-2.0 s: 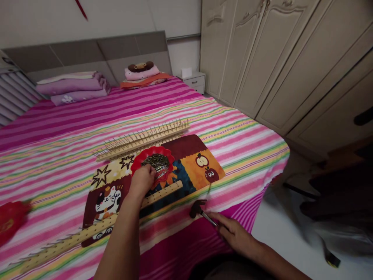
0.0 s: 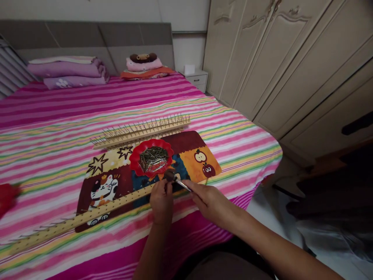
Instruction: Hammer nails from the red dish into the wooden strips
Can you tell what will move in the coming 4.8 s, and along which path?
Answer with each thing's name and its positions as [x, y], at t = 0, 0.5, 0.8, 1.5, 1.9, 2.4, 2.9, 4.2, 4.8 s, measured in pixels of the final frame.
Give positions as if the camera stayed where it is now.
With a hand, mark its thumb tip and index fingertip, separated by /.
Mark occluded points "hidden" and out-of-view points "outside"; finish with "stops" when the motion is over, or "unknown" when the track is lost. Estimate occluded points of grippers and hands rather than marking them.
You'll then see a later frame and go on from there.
claw hammer: [183, 185] [201, 210] [202, 210] [201, 210] [201, 210] [202, 212] [202, 212] [182, 192] [202, 214]
metal nail: hidden hidden hidden hidden hidden [141, 158] [160, 183] [161, 184] hidden
left hand: [168, 182]/[170, 182] [166, 184]/[167, 181] [150, 165]/[151, 165] [154, 159]/[155, 161] [154, 160]/[156, 162] [140, 158]/[140, 160] [160, 184]/[159, 183] [162, 185]/[165, 186] [151, 173]/[152, 172]
right hand: [193, 194]/[180, 179] [208, 215]/[196, 205] [208, 216]/[197, 206] [209, 217]/[196, 205] [208, 217]/[196, 205] [208, 217]/[196, 206] [208, 218]/[197, 207] [190, 200]/[175, 184] [209, 221]/[196, 209]

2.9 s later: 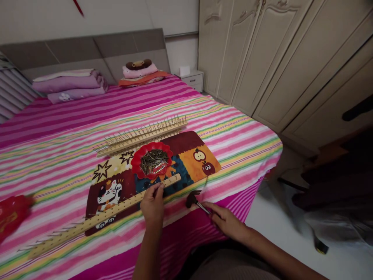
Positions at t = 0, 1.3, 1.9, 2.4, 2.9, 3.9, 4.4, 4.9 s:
claw hammer: [204, 209] [181, 190] [204, 211] [204, 210] [204, 211] [204, 212] [204, 212] [183, 190]
metal nail: hidden hidden hidden hidden [153, 167] [155, 185] [157, 186] [160, 185]
left hand: [161, 185]/[161, 185] [164, 186]/[167, 186] [152, 175]/[153, 174] [156, 166]/[157, 168] [151, 168]/[152, 167] [155, 185]/[155, 184] [157, 186]/[158, 186] [158, 187]/[161, 187]
right hand: [211, 215]/[199, 204] [189, 198]/[175, 183] [211, 218]/[198, 207] [210, 215]/[197, 206] [209, 214]/[197, 206] [211, 217]/[198, 207] [211, 218]/[198, 208] [191, 197]/[178, 185]

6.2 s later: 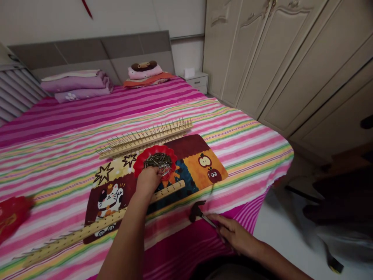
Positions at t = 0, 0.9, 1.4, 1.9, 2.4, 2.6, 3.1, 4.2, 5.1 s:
metal nail: hidden hidden [152, 170] [147, 196] [153, 195] [153, 195] [156, 195] hidden hidden
left hand: [158, 176]/[160, 176] [159, 175]/[160, 177] [154, 171]/[151, 169] [148, 196]/[144, 194] [152, 196]/[152, 196] [153, 196]/[152, 195] [155, 198]/[156, 197] [148, 191]/[150, 189] [160, 174]/[162, 177]

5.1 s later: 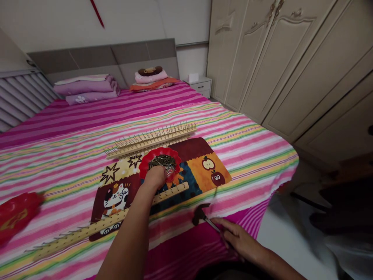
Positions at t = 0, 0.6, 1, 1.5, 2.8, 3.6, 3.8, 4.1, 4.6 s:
metal nail: hidden hidden hidden hidden hidden hidden [149, 170] [139, 205] [146, 202]
left hand: [164, 176]/[166, 179] [149, 198]/[145, 196] [150, 200]/[149, 200] [152, 201]/[153, 201] [150, 196]/[151, 194] [164, 171]/[165, 174] [150, 171]/[148, 170] [138, 205]/[135, 203] [145, 203]/[144, 203]

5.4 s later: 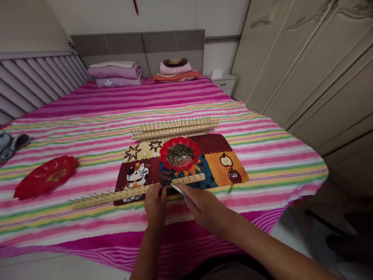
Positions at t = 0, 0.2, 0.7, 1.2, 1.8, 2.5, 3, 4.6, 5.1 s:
claw hammer: [180, 191] [185, 196] [225, 217] [223, 217] [224, 217] [224, 219] [224, 219] [225, 223] [225, 222]
metal nail: hidden hidden hidden hidden [173, 154] [156, 186] [159, 185] hidden hidden
left hand: [163, 188]/[165, 189] [163, 188]/[165, 189] [169, 174]/[168, 174] [181, 159]/[183, 160] [174, 156]/[172, 157] [156, 185]/[154, 186] [159, 186]/[158, 187] unknown
right hand: [187, 200]/[173, 183] [195, 205]/[178, 189] [230, 222]/[220, 213] [230, 223]/[219, 214] [231, 222]/[219, 213] [231, 224]/[221, 212] [229, 224]/[219, 213] [232, 230]/[221, 218] [233, 230]/[221, 217]

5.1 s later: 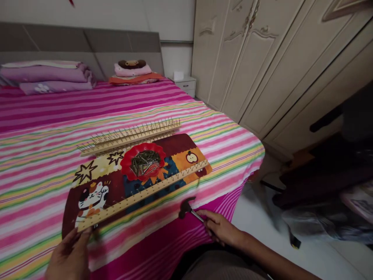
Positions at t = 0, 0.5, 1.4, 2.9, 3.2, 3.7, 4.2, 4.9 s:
claw hammer: [198, 217] [197, 217] [197, 217] [198, 218] [198, 218] [199, 218] [213, 191] [209, 205]
partly nailed wooden strip: hidden [155, 188] [162, 183] stops
right hand: [205, 223]/[194, 213] [203, 222]/[193, 214] [202, 221]/[193, 219] [206, 225]/[194, 214] [206, 226]/[193, 214] [205, 226]/[193, 214] [220, 199]/[208, 185] [215, 209]/[204, 198]

